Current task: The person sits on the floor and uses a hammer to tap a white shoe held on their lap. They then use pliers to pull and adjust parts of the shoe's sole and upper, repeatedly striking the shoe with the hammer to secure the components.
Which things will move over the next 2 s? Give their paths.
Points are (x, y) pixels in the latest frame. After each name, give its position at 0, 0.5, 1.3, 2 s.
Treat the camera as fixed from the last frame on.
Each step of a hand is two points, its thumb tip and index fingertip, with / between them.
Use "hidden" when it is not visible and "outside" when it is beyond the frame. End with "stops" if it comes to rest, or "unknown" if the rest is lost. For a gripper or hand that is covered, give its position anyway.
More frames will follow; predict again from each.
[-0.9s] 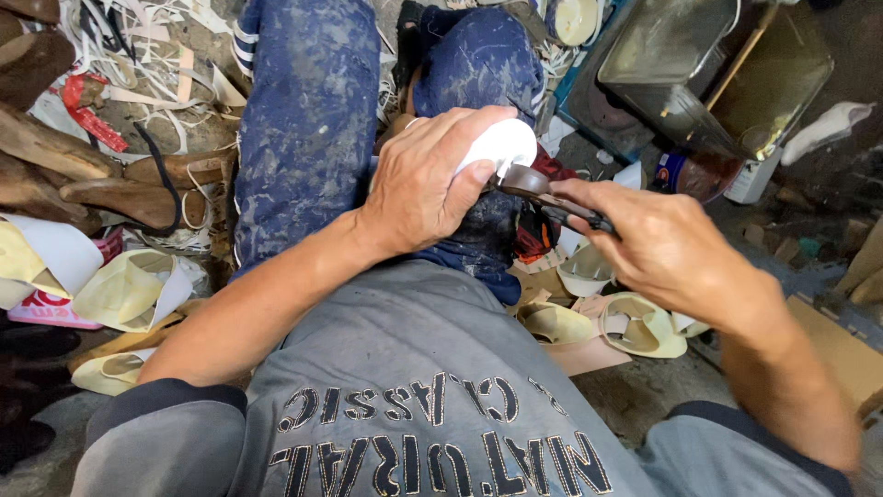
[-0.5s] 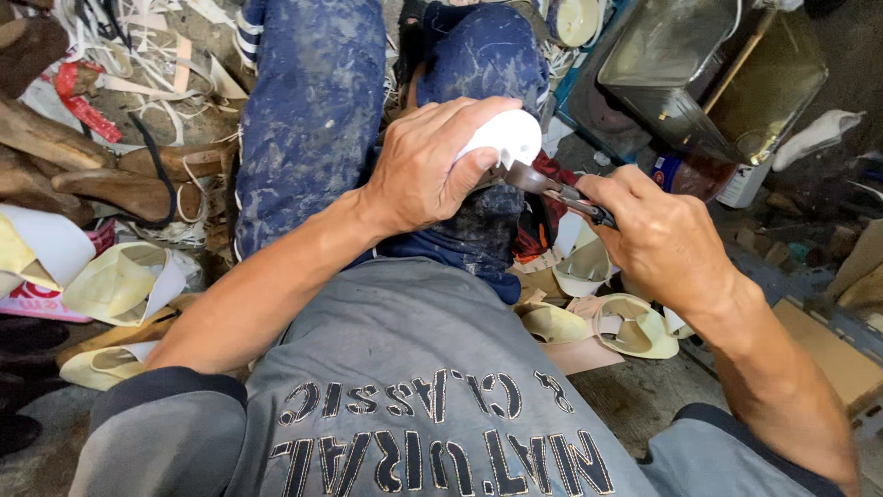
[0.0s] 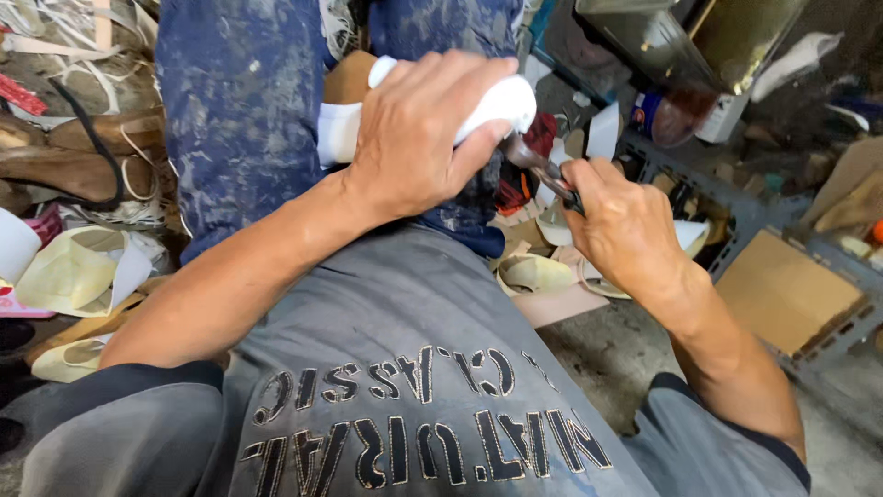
white shoe on a last: (462, 110) (443, 70) (447, 66) (438, 103)
metal lasting pliers: (544, 170) (489, 175) (499, 127) (445, 221)
left hand: (502, 125)/(507, 68) (452, 65)/(468, 17) (457, 58)/(476, 21) (463, 127)/(479, 73)
right hand: (567, 213)/(575, 181) (526, 210)/(499, 170) (509, 153)/(504, 127) (470, 244)/(454, 214)

